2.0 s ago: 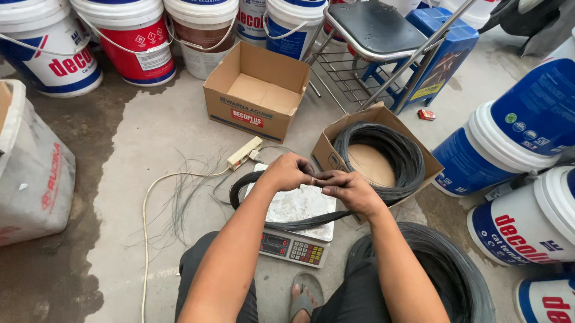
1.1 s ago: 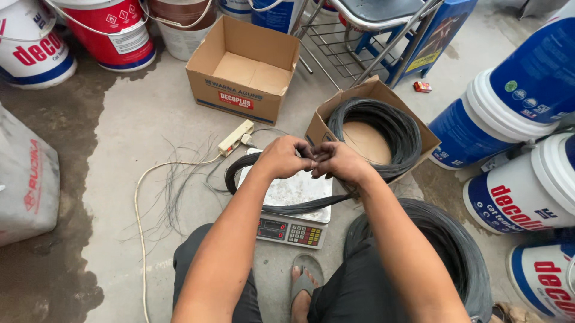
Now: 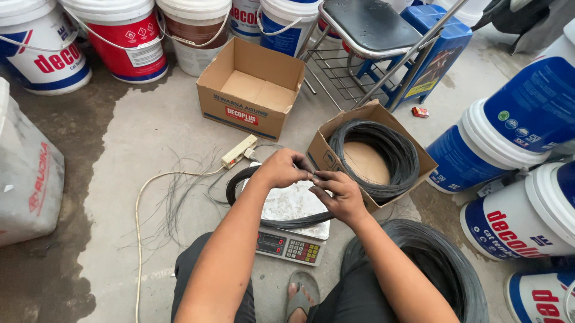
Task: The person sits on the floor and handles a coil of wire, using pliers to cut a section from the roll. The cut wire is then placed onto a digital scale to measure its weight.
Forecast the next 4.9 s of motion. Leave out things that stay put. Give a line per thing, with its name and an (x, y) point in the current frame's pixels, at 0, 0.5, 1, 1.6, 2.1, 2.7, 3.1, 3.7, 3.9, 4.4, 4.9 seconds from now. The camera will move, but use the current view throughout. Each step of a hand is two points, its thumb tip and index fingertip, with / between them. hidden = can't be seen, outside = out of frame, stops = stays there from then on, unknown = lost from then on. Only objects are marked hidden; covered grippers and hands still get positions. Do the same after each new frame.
small tied black wire coil: (287, 195) (288, 195) (288, 196) (290, 196) (295, 193) (344, 135) (344, 141) (376, 154) (388, 153) (403, 153) (390, 154)
left hand: (311, 178)/(310, 175) (313, 180)/(316, 178) (312, 175)/(315, 176) (317, 170)/(317, 166) (275, 160)/(276, 157) (275, 137)/(271, 151) (279, 133)/(278, 146) (321, 159)/(313, 147) (335, 149)/(320, 134) (370, 137)/(357, 127) (363, 138)/(350, 129)
right hand: (313, 187)/(313, 182) (316, 182)/(319, 184) (317, 183)/(319, 181) (316, 175)/(322, 171) (337, 193)/(342, 193) (414, 161)/(409, 179) (400, 173)/(400, 185) (430, 191)/(432, 196) (438, 193)/(440, 196) (447, 193)/(455, 194) (426, 189)/(431, 189)

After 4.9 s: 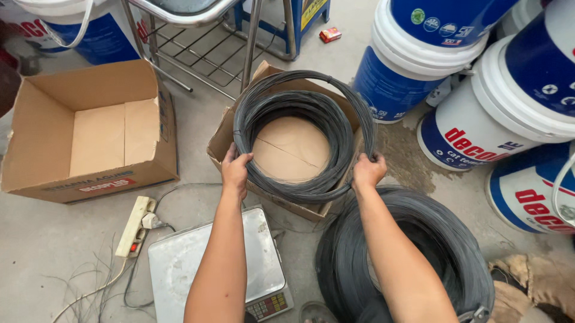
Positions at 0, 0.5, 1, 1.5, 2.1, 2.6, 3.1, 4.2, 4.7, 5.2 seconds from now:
small tied black wire coil: (304, 136) (292, 142) (284, 139) stops
red-handled pliers: (474, 316) (474, 316) (474, 316) (474, 316) (474, 316) (474, 316) (474, 316) outside outside (449, 295)
large grey wire roll: (404, 260) (404, 260) (404, 260) (404, 260) (404, 260) (404, 260) (404, 260) (404, 260) (405, 273) (393, 267)
left hand: (252, 153)/(234, 143) (265, 164)/(247, 148) (284, 180)/(269, 157) (312, 230)/(300, 197) (385, 288)/(376, 251) (482, 310)/(467, 277) (497, 309)/(484, 279) (381, 280)/(373, 270) (371, 277)/(338, 260) (368, 279)/(341, 264)
right hand: (364, 156)/(370, 151) (349, 153)/(362, 145) (353, 162)/(366, 156) (363, 212)/(376, 204) (470, 319)/(481, 295) (528, 317)/(539, 301) outside (446, 322)/outside outside (459, 295)/(466, 292)

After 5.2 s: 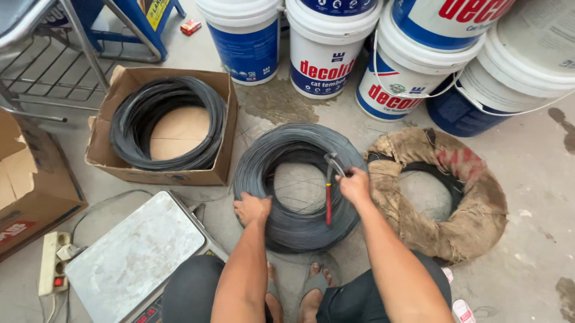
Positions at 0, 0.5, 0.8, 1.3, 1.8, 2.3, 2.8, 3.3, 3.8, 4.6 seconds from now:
red-handled pliers: (332, 181) (348, 176) (350, 181) (362, 199) (359, 212) (360, 209) (365, 212) (366, 202) (357, 199) (361, 199)
left hand: (270, 198)/(248, 198) (259, 197)/(247, 196) (259, 197)/(247, 197) (250, 200)/(237, 204) (251, 195)/(240, 200) (250, 194)/(239, 194) (250, 179)/(238, 185) (255, 173)/(246, 185) (262, 138)/(264, 159) (247, 191)/(234, 199)
right hand: (336, 176)/(342, 173) (345, 158)/(356, 161) (344, 165)/(351, 165) (351, 185)/(374, 178) (358, 191)/(371, 188) (354, 193)/(365, 184) (364, 191)/(382, 186) (363, 187)/(382, 179) (355, 190)/(366, 178) (275, 246)/(279, 237)

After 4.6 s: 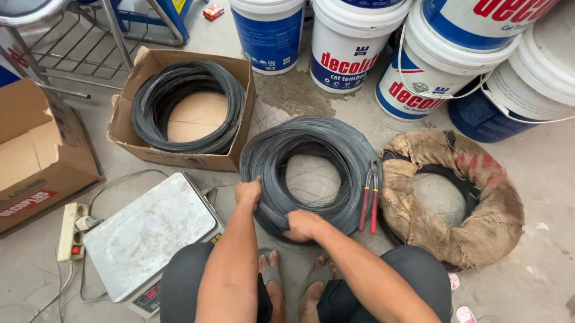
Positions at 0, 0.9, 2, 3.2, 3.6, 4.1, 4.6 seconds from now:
red-handled pliers: (370, 195) (370, 195) (370, 195) (370, 195) (375, 200) (392, 180) (410, 146)
left hand: (260, 178)/(246, 186) (255, 177)/(248, 182) (253, 185)/(245, 192) (239, 169)/(238, 181) (248, 184)/(242, 193) (248, 189)/(244, 199) (253, 192)/(241, 201)
right hand: (283, 234)/(287, 226) (282, 240)/(286, 210) (314, 215)/(321, 206) (332, 203)/(334, 204) (366, 200)/(374, 206) (386, 186)/(389, 186) (409, 147)/(417, 149)

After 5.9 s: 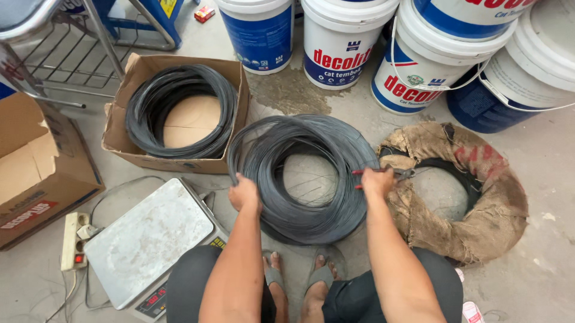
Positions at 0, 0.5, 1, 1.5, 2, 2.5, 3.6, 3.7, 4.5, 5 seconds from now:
left hand: (237, 175)/(238, 187) (257, 153)/(250, 163) (250, 194)/(237, 217) (254, 195)/(252, 204) (216, 172)/(230, 185) (266, 200)/(242, 204) (255, 176)/(251, 188) (256, 179)/(247, 190) (255, 188)/(234, 193) (250, 200)/(244, 198)
right hand: (364, 171)/(382, 168) (264, 220)/(268, 215) (269, 207)/(276, 214) (265, 217)/(272, 221) (271, 244)/(278, 239) (292, 239)/(291, 230) (276, 242)/(284, 228) (280, 240)/(284, 226) (289, 250)/(287, 232) (286, 244)/(282, 235)

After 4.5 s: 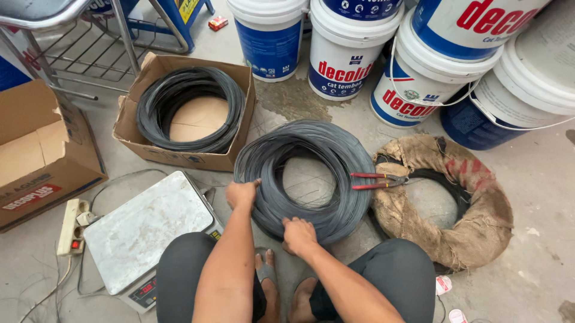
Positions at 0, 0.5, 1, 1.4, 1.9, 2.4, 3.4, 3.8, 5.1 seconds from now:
left hand: (258, 180)/(237, 184) (252, 192)/(246, 190) (250, 186)/(248, 186) (247, 175)/(247, 184) (249, 161)/(242, 172) (252, 169)/(232, 170) (247, 157)/(257, 169) (247, 168)/(251, 180) (249, 188)/(248, 198)
right hand: (286, 241)/(286, 225) (285, 234)/(281, 226) (285, 229)/(285, 220) (318, 205)/(346, 203) (319, 222)/(346, 234) (319, 220)/(338, 223) (312, 223)/(311, 231) (315, 223)/(312, 227) (336, 220)/(341, 219)

